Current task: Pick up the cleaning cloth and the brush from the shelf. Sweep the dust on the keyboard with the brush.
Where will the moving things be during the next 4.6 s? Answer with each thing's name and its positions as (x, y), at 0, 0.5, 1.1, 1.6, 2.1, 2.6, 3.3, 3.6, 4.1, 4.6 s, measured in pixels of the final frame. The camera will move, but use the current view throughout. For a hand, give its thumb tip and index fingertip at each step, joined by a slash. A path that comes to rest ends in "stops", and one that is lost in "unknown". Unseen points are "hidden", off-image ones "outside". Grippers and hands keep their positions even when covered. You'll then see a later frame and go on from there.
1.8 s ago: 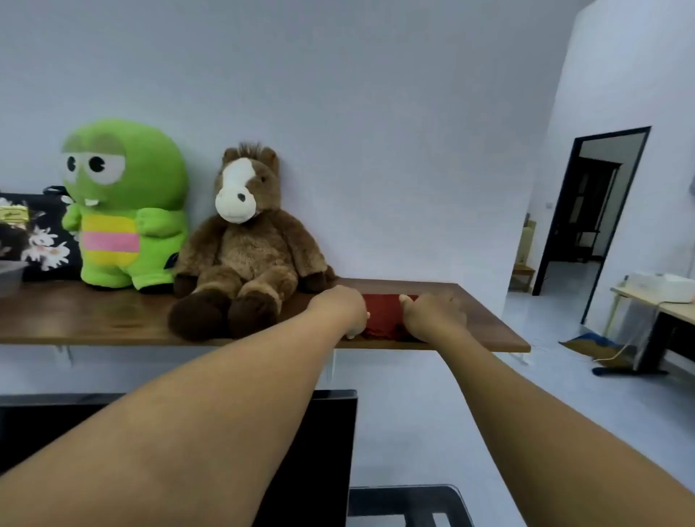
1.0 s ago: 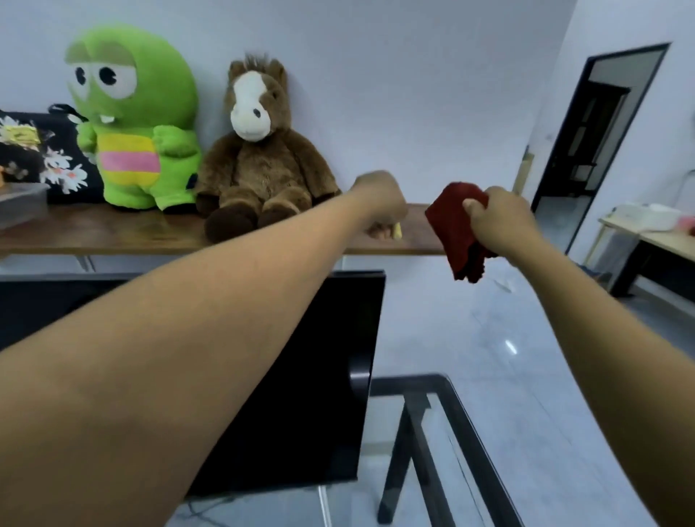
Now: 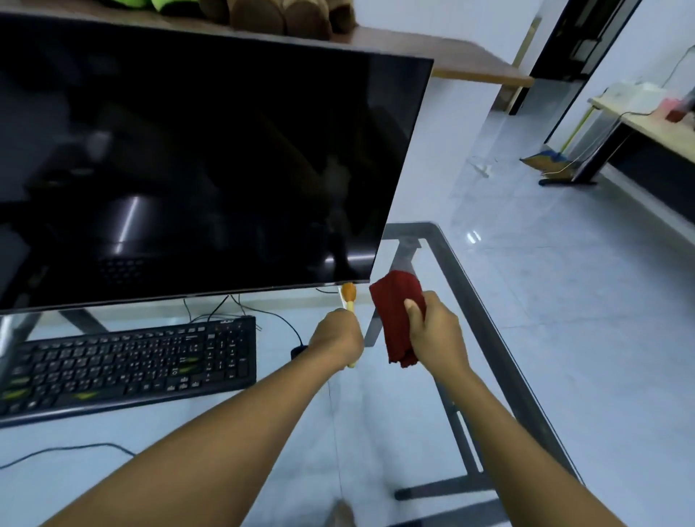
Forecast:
red cleaning cloth: (396, 315) (393, 362) (411, 361) stops
small yellow-handled brush: (351, 317) (352, 370) (351, 373) (261, 319) (119, 335) (84, 339) (15, 392) (48, 357) (33, 335) (54, 329)
left hand: (343, 340)/(347, 338) (353, 399)/(350, 390) (327, 334)/(320, 339) (201, 333)/(206, 333) outside/(5, 341) outside/(11, 344) outside/(8, 347) stops
right hand: (411, 296)/(413, 306) (405, 348)/(415, 350) (341, 367)/(358, 364) (266, 325)/(270, 328) (130, 310)/(131, 318) (84, 340)/(80, 338) (30, 377)/(14, 381) (56, 347)/(44, 352) (40, 330)/(26, 333) (59, 330)/(42, 332)

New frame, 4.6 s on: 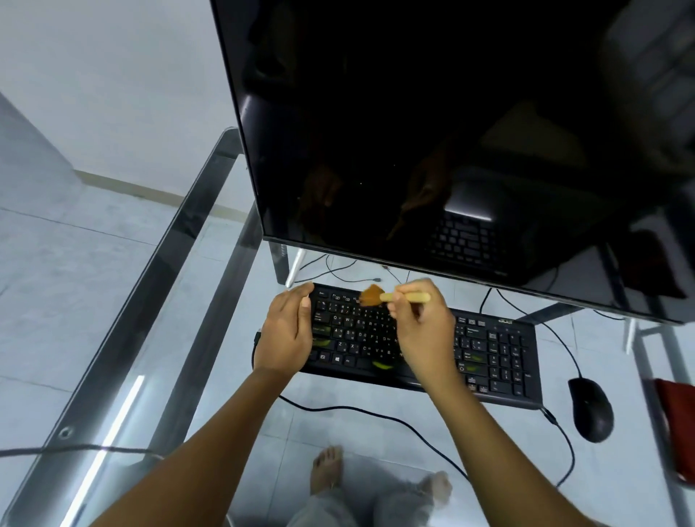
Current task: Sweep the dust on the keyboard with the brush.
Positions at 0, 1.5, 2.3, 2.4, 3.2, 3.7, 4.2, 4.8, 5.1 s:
small yellow-handled brush: (394, 297) (393, 283) (397, 334) (383, 348) (387, 295) (439, 306) (455, 315) (448, 354) (486, 382)
left hand: (304, 299)/(310, 284) (307, 299)/(312, 285) (310, 299)/(313, 284) (308, 299)/(313, 284) (311, 299)/(314, 283) (311, 299)/(313, 283) (312, 300)/(314, 284) (406, 338)/(402, 305) (415, 334)/(407, 303)
right hand: (394, 297)/(387, 298) (392, 282)/(387, 285) (404, 327)/(399, 328) (390, 335)/(386, 340) (385, 299)/(379, 295) (437, 305)/(435, 307) (453, 315)/(449, 313) (455, 348)/(450, 350) (487, 374)/(485, 377)

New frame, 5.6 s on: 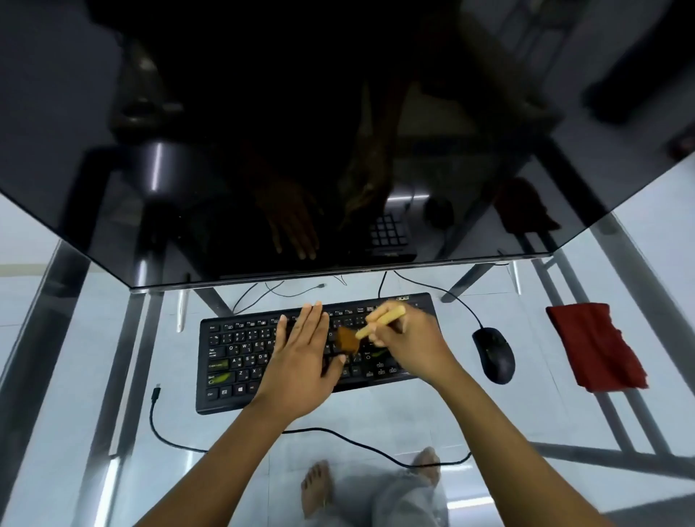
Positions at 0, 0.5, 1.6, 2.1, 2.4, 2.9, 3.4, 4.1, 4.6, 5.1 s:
small yellow-handled brush: (370, 328) (435, 322) (467, 332) (456, 311) (415, 309) (435, 339) (438, 360) (463, 324) (422, 313) (380, 325)
left hand: (342, 352)/(326, 309) (392, 367)/(369, 304) (392, 379)/(359, 298) (391, 381)/(360, 302) (390, 381)/(359, 303) (389, 383)/(359, 304) (389, 384)/(358, 305) (392, 384)/(359, 305) (378, 372)/(353, 310) (333, 388)/(316, 345)
right hand: (375, 320)/(370, 322) (444, 320)/(438, 320) (467, 334)/(462, 334) (458, 313)/(455, 312) (434, 304)/(430, 305) (444, 330)/(441, 333) (448, 347)/(447, 352) (463, 318)/(460, 319) (427, 317)/(421, 313) (384, 320)/(379, 322)

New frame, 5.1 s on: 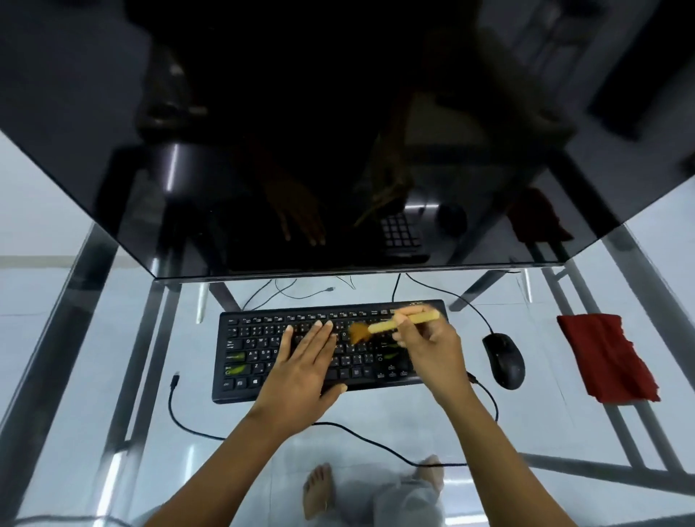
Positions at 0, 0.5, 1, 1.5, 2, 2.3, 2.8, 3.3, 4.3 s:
small yellow-handled brush: (393, 324) (376, 333) (387, 363) (340, 328) (304, 344) (300, 349) (292, 344) (248, 326) (257, 325)
left hand: (344, 384)/(329, 342) (345, 384)/(328, 338) (346, 385)/(316, 324) (292, 375)/(258, 328) (266, 390)/(215, 336) (268, 391)/(211, 337) (269, 390)/(209, 335) stops
right hand: (397, 319)/(392, 321) (386, 329)/(378, 323) (393, 356)/(384, 357) (347, 327)/(339, 324) (312, 340)/(303, 334) (311, 340)/(301, 337) (301, 336)/(292, 333) (251, 314)/(245, 318) (261, 318)/(253, 320)

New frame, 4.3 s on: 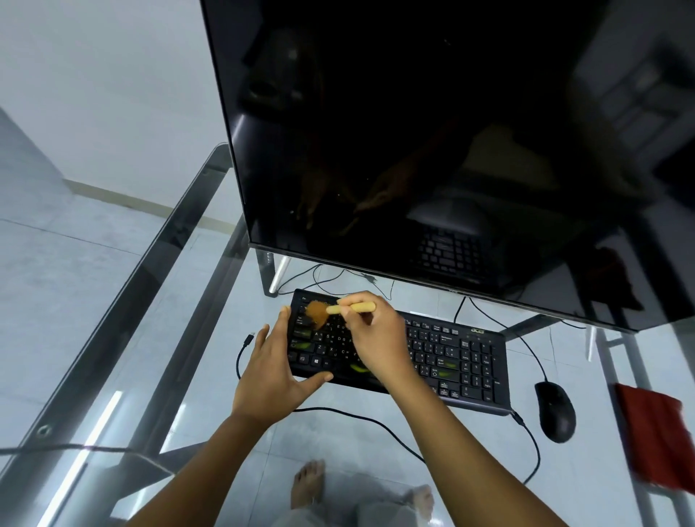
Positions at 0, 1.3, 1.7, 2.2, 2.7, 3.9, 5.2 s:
small yellow-handled brush: (341, 310) (370, 342) (372, 321) (357, 290) (366, 320) (407, 349) (463, 370)
left hand: (332, 372)/(286, 305) (336, 382)/(290, 308) (336, 376)/(292, 306) (336, 376)/(292, 308) (335, 377)/(291, 309) (333, 378)/(291, 310) (416, 396)/(399, 316)
right hand: (346, 304)/(339, 304) (374, 340)/(365, 339) (379, 316)/(372, 315) (365, 287)/(359, 287) (377, 313)/(370, 311) (416, 341)/(410, 342) (465, 361)/(464, 364)

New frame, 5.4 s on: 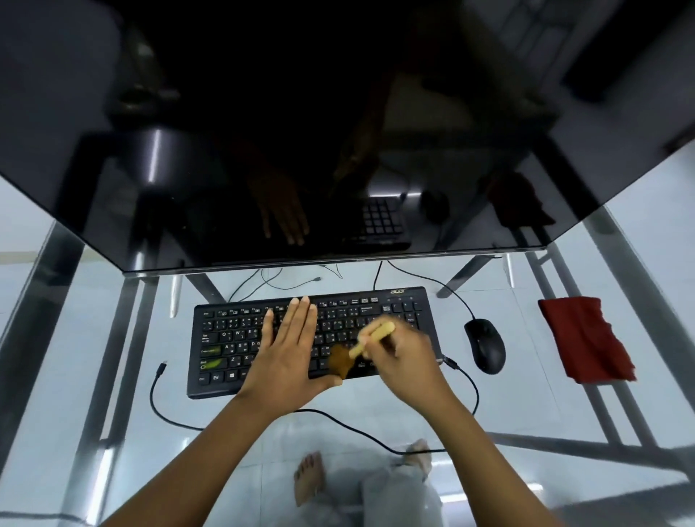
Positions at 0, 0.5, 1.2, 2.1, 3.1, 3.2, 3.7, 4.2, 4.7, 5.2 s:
small yellow-handled brush: (362, 347) (404, 300) (424, 324) (467, 338) (398, 303) (370, 333) (416, 366) (444, 340) (414, 306) (375, 313)
left hand: (345, 376)/(311, 306) (371, 370)/(340, 299) (378, 365)/(345, 299) (375, 370)/(348, 297) (355, 375)/(320, 299) (351, 377)/(317, 300) (368, 374)/(333, 296) (372, 364)/(341, 294) (373, 364)/(341, 292) (353, 366)/(311, 291)
right hand: (367, 332)/(361, 340) (411, 293)/(407, 296) (436, 316)/(432, 321) (473, 334)/(468, 334) (398, 307)/(390, 301) (375, 330)/(368, 327) (426, 355)/(423, 358) (457, 325)/(450, 328) (426, 298)/(422, 301) (385, 303)/(380, 304)

